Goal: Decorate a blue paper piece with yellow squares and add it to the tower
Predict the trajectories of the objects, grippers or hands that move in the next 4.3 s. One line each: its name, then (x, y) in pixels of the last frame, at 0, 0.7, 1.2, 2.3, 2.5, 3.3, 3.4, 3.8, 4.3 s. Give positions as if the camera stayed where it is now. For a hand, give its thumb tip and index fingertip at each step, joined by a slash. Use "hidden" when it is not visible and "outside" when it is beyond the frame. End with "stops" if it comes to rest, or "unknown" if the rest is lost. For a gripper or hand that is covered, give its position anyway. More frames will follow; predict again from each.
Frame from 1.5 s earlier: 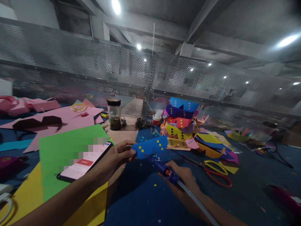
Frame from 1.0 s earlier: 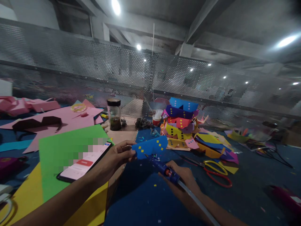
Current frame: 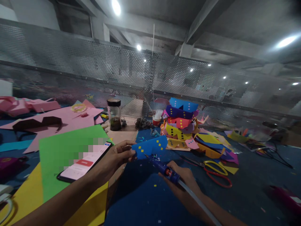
blue paper glasses with yellow squares: (150, 147) (150, 147) (150, 147) (142, 134) (141, 132) (142, 137) stops
blue hot glue gun: (166, 171) (167, 171) (167, 171) (169, 163) (169, 161) (155, 154) stops
left hand: (136, 153)/(138, 146) (136, 153)/(138, 146) (137, 153)/(138, 146) (129, 144)/(129, 138) (128, 142)/(128, 137) (130, 144)/(130, 138) stops

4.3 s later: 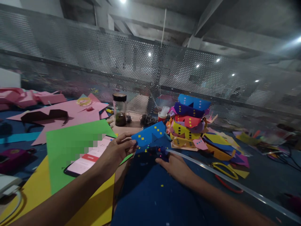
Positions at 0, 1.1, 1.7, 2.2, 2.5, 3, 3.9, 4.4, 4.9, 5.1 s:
blue paper glasses with yellow squares: (149, 135) (152, 139) (157, 144) stops
blue hot glue gun: (160, 152) (178, 170) (176, 172) (176, 172) (176, 173) (176, 173) (176, 173) (189, 170) (207, 167) (214, 166)
left hand: (138, 142)/(138, 136) (140, 145)/(140, 139) (144, 150)/(144, 143) stops
right hand: (157, 158)/(159, 156) (173, 176)/(175, 177) (177, 178)/(173, 172) (178, 177)/(173, 171) (176, 176)/(173, 172) (176, 176)/(172, 171) (175, 176)/(172, 171) (179, 171)/(179, 168) unknown

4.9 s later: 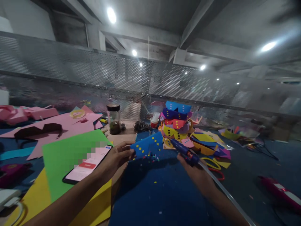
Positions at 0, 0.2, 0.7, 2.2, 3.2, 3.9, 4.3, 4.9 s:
blue paper glasses with yellow squares: (147, 145) (148, 146) (151, 151) (155, 158) stops
blue hot glue gun: (190, 160) (196, 159) (225, 171) (243, 179) (251, 181) (268, 173) (270, 175) (262, 172)
left hand: (136, 152)/(137, 145) (136, 152)/(137, 146) (140, 156)/(141, 150) (143, 161)/(143, 154) (143, 161)/(143, 154) (145, 162)/(143, 153) stops

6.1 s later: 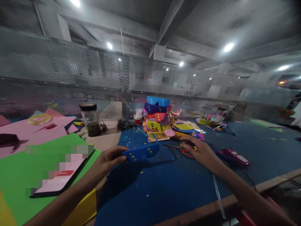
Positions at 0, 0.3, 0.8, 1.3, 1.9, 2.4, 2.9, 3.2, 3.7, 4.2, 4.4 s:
blue paper glasses with yellow squares: (142, 153) (144, 150) (148, 155) (146, 156) (140, 161) (139, 179) (139, 176) (136, 185) (132, 184) (129, 184) (128, 181)
left hand: (128, 157)/(130, 152) (128, 157)/(132, 153) (129, 161)/(134, 157) (129, 159)/(132, 149) (125, 152)/(127, 147) (128, 158)/(131, 154) (123, 151)/(131, 154) (128, 156)/(129, 156) (125, 157)/(125, 157) stops
right hand: (186, 145)/(181, 140) (164, 148)/(160, 139) (165, 139)/(161, 138) (164, 139)/(161, 135) (163, 151)/(161, 152) (149, 151)/(146, 147) (141, 151)/(141, 152) (136, 154)/(135, 155) (129, 155)/(129, 156) (129, 154)/(127, 154) (149, 150)/(147, 150)

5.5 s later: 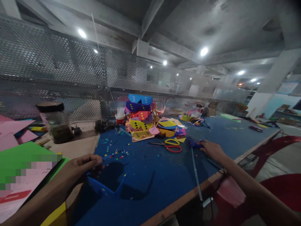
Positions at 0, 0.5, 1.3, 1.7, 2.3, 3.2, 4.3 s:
blue paper glasses with yellow squares: (104, 186) (106, 187) (108, 187) (111, 189) (112, 190) (107, 202) (101, 201)
blue hot glue gun: (195, 144) (195, 145) (183, 144) stops
left hand: (106, 158)/(102, 163) (105, 161)/(102, 164) (102, 160)/(101, 162) (102, 163)/(101, 163) (102, 163)/(101, 166) (104, 164)/(102, 166) (104, 160)/(104, 163)
right hand: (202, 148)/(200, 146) (203, 143)/(199, 143) (104, 152)/(103, 155) (105, 158)/(104, 158) (107, 162)/(107, 161) (104, 160)/(105, 161) (102, 158)/(104, 161)

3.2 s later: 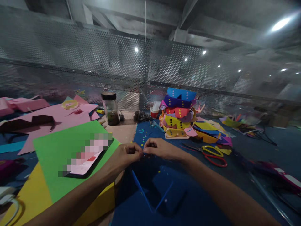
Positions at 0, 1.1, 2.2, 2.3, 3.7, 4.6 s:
blue paper glasses with yellow squares: (146, 193) (142, 190) (141, 185) (140, 184) (145, 184) (146, 182)

